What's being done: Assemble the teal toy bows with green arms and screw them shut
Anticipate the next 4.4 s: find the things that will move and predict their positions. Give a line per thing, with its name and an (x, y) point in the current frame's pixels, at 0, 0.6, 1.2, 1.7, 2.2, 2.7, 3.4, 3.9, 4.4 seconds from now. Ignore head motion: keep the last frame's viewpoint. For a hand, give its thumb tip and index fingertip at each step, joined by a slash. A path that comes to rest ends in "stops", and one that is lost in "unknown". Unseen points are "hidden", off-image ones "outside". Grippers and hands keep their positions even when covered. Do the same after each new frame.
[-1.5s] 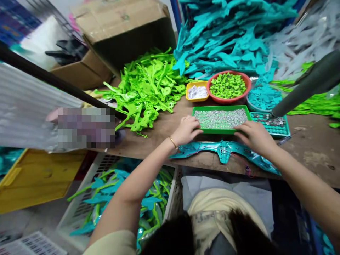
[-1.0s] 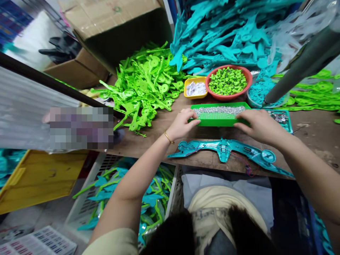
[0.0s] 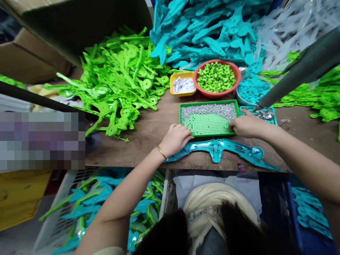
green tray of screws: (209, 119) (209, 110) (208, 121) (209, 120) (210, 116) stops
left hand: (193, 136)/(189, 138) (185, 112)/(184, 115) (189, 136)/(187, 138) (191, 138)/(189, 140) (190, 131)/(189, 130) (183, 128)/(185, 123) (177, 161)/(174, 158) (176, 162)/(173, 160) (160, 155)/(161, 156)
right hand: (238, 126)/(235, 132) (232, 113)/(225, 111) (220, 117)/(223, 121) (224, 120)/(229, 124) (201, 120)/(198, 122) (187, 116)/(183, 114) (185, 157)/(183, 156) unknown

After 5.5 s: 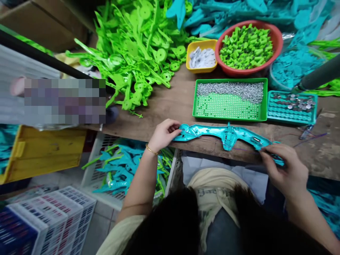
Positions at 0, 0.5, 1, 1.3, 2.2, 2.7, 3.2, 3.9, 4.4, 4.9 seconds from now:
thin wire with blue LEDs: (266, 144) (263, 140) (271, 139) (290, 129) (259, 132) (250, 132) (242, 132) (236, 132) stops
left hand: (182, 130)/(181, 128) (180, 124)/(180, 125) (206, 117)/(201, 117) (223, 118)/(216, 119) (219, 125)/(218, 126) (219, 130)/(221, 131) (224, 139)/(223, 137) (222, 136)/(219, 136) (210, 130)/(209, 131) (210, 129)/(210, 130)
right hand: (261, 155)/(262, 152) (263, 147)/(265, 140) (276, 145)/(278, 141) (310, 137)/(309, 138) (260, 135)/(257, 134) (248, 132)/(247, 136) (242, 133)/(243, 135) (235, 140)/(234, 136) (237, 141)/(229, 138) (233, 144)/(227, 139)

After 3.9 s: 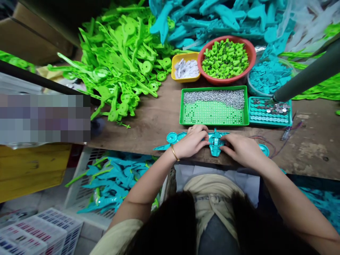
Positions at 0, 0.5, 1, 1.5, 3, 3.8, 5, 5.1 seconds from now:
teal toy bow body: (215, 142) (214, 142) (213, 142) (215, 140) (207, 141) (213, 142) (219, 140) (219, 139)
thin wire with blue LEDs: (223, 137) (223, 137) (222, 136) (222, 135) (227, 144) (154, 139) hidden hidden
left hand: (209, 142)/(207, 142) (197, 137)/(198, 138) (197, 136)/(198, 137) (193, 130)/(194, 134) (194, 145)/(197, 140) (147, 148)/(149, 145) (150, 93)/(153, 89) (151, 92)/(155, 92)
right hand: (222, 146)/(222, 141) (223, 146)/(217, 144) (220, 150)/(214, 145) (229, 140)/(221, 138) (231, 144)/(228, 145) (164, 139)/(164, 136) (186, 136)/(183, 132) (186, 136)/(183, 132)

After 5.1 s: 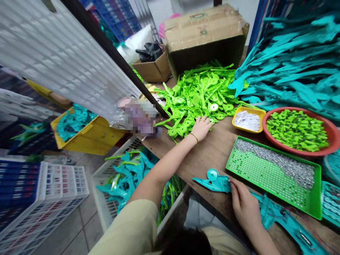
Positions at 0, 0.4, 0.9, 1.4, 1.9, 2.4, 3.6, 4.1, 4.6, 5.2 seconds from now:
teal toy bow body: (268, 210) (267, 210) (285, 226) (286, 226) (283, 225) (289, 226) stops
thin wire with blue LEDs: hidden hidden hidden hidden (213, 182) (205, 172) hidden (206, 177) (207, 174) (209, 176)
green plastic bow arm: hidden (174, 107) (202, 163) (212, 175) (209, 174) (206, 172) (210, 175) (207, 179) (209, 178) (211, 179)
left hand: (208, 126)/(211, 127) (169, 113)/(166, 110) (215, 176)/(215, 165) (224, 200)/(230, 188) (210, 186)/(212, 183) (198, 170)/(200, 170) (203, 168)/(204, 168) (201, 168)/(203, 169) (203, 170)/(205, 170) (205, 168)/(205, 169)
right hand: (232, 186)/(227, 179) (232, 186)/(229, 178) (242, 202)/(237, 192) (245, 201)/(240, 192) (223, 190)/(220, 183) (211, 176)/(211, 172) (201, 173)/(202, 173) (212, 189)/(211, 186) (211, 192)/(208, 187) (211, 192)/(208, 189)

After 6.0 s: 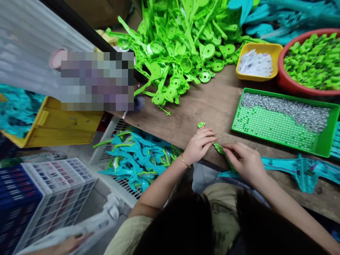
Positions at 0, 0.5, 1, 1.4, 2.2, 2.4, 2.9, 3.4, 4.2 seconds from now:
thin wire with blue LEDs: (220, 146) (219, 144) (216, 138) (218, 140) (218, 147) stops
left hand: (213, 141)/(218, 140) (211, 141)/(218, 140) (211, 141)/(218, 140) (211, 141)/(219, 140) (216, 142)/(216, 141) (216, 142)/(215, 143) (216, 142)/(215, 143) (216, 142)/(214, 143) (216, 148)/(216, 144)
right hand: (225, 149)/(222, 148) (224, 148)/(220, 148) (222, 143)/(218, 139) (222, 144)/(223, 142) (223, 151)/(225, 153) (223, 151)/(224, 154) (224, 150)/(225, 154) (221, 152)/(224, 152) (227, 163)/(225, 162)

